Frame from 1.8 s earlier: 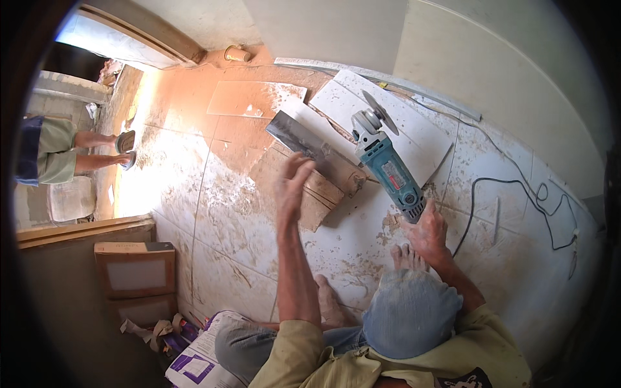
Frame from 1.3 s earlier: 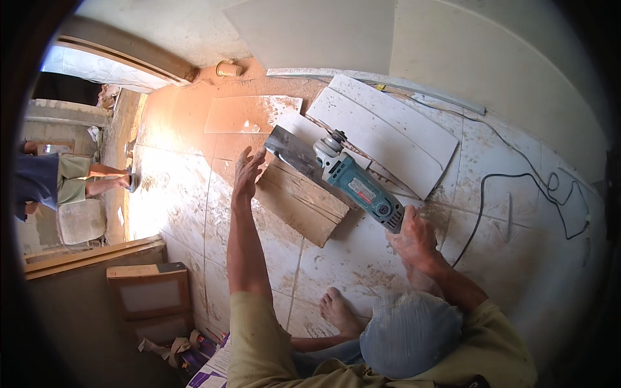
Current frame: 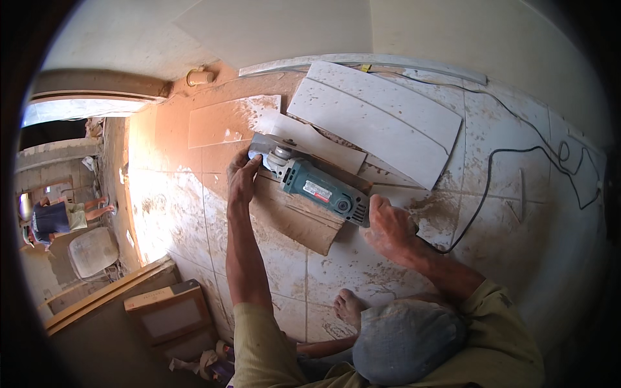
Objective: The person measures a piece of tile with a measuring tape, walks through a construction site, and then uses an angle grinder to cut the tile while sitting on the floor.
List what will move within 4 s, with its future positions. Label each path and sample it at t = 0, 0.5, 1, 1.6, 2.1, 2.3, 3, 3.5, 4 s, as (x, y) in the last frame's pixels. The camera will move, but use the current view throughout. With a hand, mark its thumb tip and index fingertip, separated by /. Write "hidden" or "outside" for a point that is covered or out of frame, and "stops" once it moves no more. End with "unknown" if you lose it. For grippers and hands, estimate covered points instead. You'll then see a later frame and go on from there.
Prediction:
teal angle grinder: (317, 189) (317, 188) (320, 188) (324, 189) (328, 190) (330, 190) (335, 192) (339, 195) (343, 196)
right hand: (363, 227)/(376, 209) (366, 227)/(376, 209) (366, 228)/(378, 209) (371, 229)/(382, 210) (375, 231)/(386, 212) (376, 230)/(387, 211) (381, 233)/(392, 214) (385, 234)/(396, 215) (388, 236)/(399, 217)

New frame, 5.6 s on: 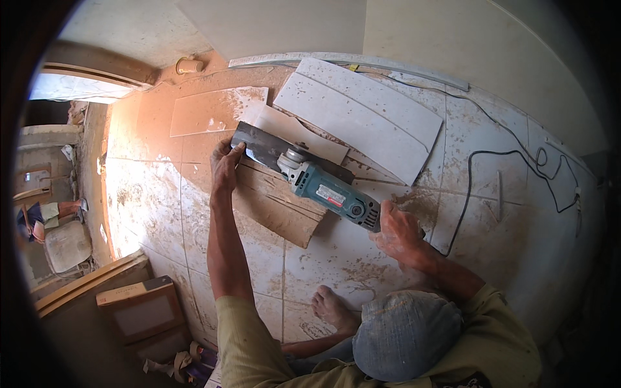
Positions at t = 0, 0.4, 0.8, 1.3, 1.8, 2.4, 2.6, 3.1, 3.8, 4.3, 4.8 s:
teal angle grinder: (331, 192) (334, 193) (337, 193) (340, 195) (344, 196) (347, 198) (349, 199) (353, 202) (362, 207) (356, 202) (318, 188)
right hand: (372, 232)/(386, 213) (377, 232)/(389, 214) (379, 234)/(391, 216) (382, 236)/(394, 216) (384, 239)/(396, 219) (390, 242)/(401, 222) (391, 243)/(403, 223) (393, 246)/(407, 226) (399, 251)/(413, 230) (395, 245)/(410, 227) (368, 229)/(379, 211)

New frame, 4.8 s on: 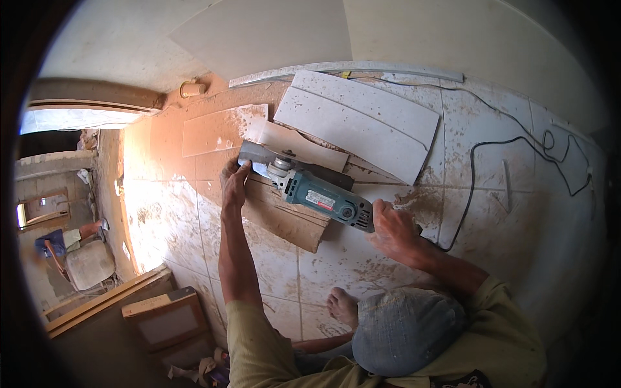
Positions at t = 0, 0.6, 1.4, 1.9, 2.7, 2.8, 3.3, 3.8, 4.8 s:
teal angle grinder: (321, 196) (319, 195) (323, 196) (330, 197) (332, 198) (333, 198) (337, 200) (339, 201) (343, 201)
right hand: (373, 231)/(381, 213) (368, 233)/(378, 214) (371, 233)/(381, 214) (378, 236)/(387, 216) (378, 237)/(389, 216) (379, 237)/(390, 217) (383, 239)/(393, 218) (385, 240)/(395, 219) (389, 241)/(398, 220)

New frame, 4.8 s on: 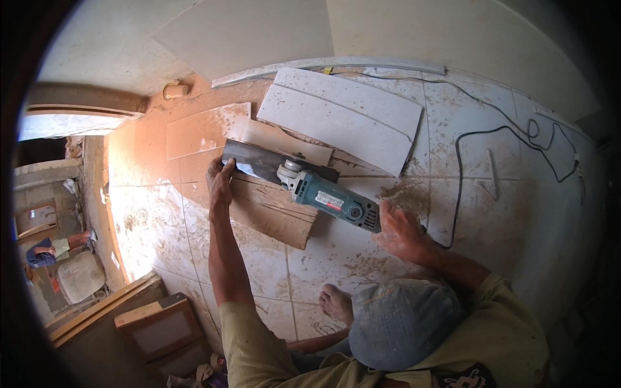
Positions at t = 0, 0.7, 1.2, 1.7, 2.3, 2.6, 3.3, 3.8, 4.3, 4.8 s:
teal angle grinder: (329, 196) (333, 197) (335, 198) (338, 199) (342, 200) (343, 201) (349, 201) (350, 202) stops
right hand: (378, 233)/(386, 212) (380, 234)/(389, 214) (381, 234)/(391, 214) (385, 235)/(395, 215) (389, 236)/(398, 214) (389, 237)/(399, 215) (393, 239)/(404, 216) (396, 238)/(405, 217) stops

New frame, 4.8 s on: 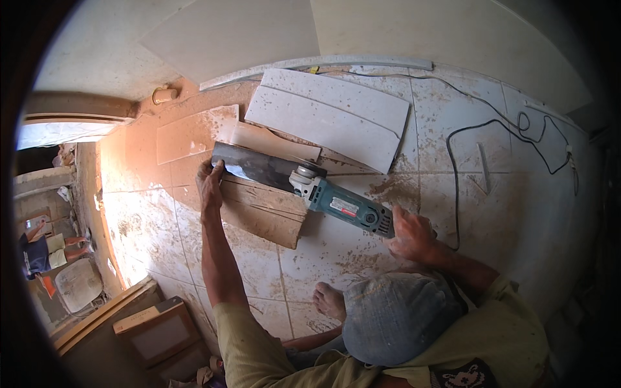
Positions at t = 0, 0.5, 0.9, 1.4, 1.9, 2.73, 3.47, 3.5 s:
teal angle grinder: (343, 203) (330, 202) (333, 201) (339, 203) (336, 201) (337, 203) (382, 171) (383, 168)
right hand: (388, 237)/(397, 216) (379, 236)/(388, 214) (380, 237)/(388, 215) (384, 238)/(394, 217) (383, 237)/(392, 216) (383, 239)/(393, 217) (416, 220)/(428, 197) (418, 217)/(430, 194)

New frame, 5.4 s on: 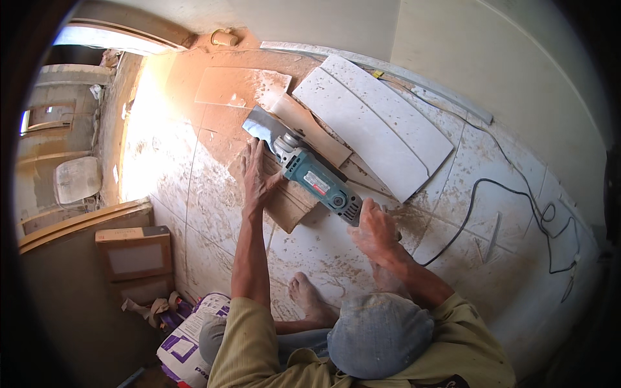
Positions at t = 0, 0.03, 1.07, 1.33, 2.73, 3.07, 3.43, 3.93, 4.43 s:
teal angle grinder: (316, 178) (317, 179) (323, 184) (328, 187) (338, 194) (339, 198) (344, 201) stops
right hand: (352, 226)/(367, 210) (352, 226)/(367, 210) (356, 231)/(371, 217) (361, 234)/(376, 220) (369, 243)/(385, 226) (368, 245)/(385, 229) (372, 248)/(389, 234) (379, 252)/(395, 236) (377, 253)/(394, 236)

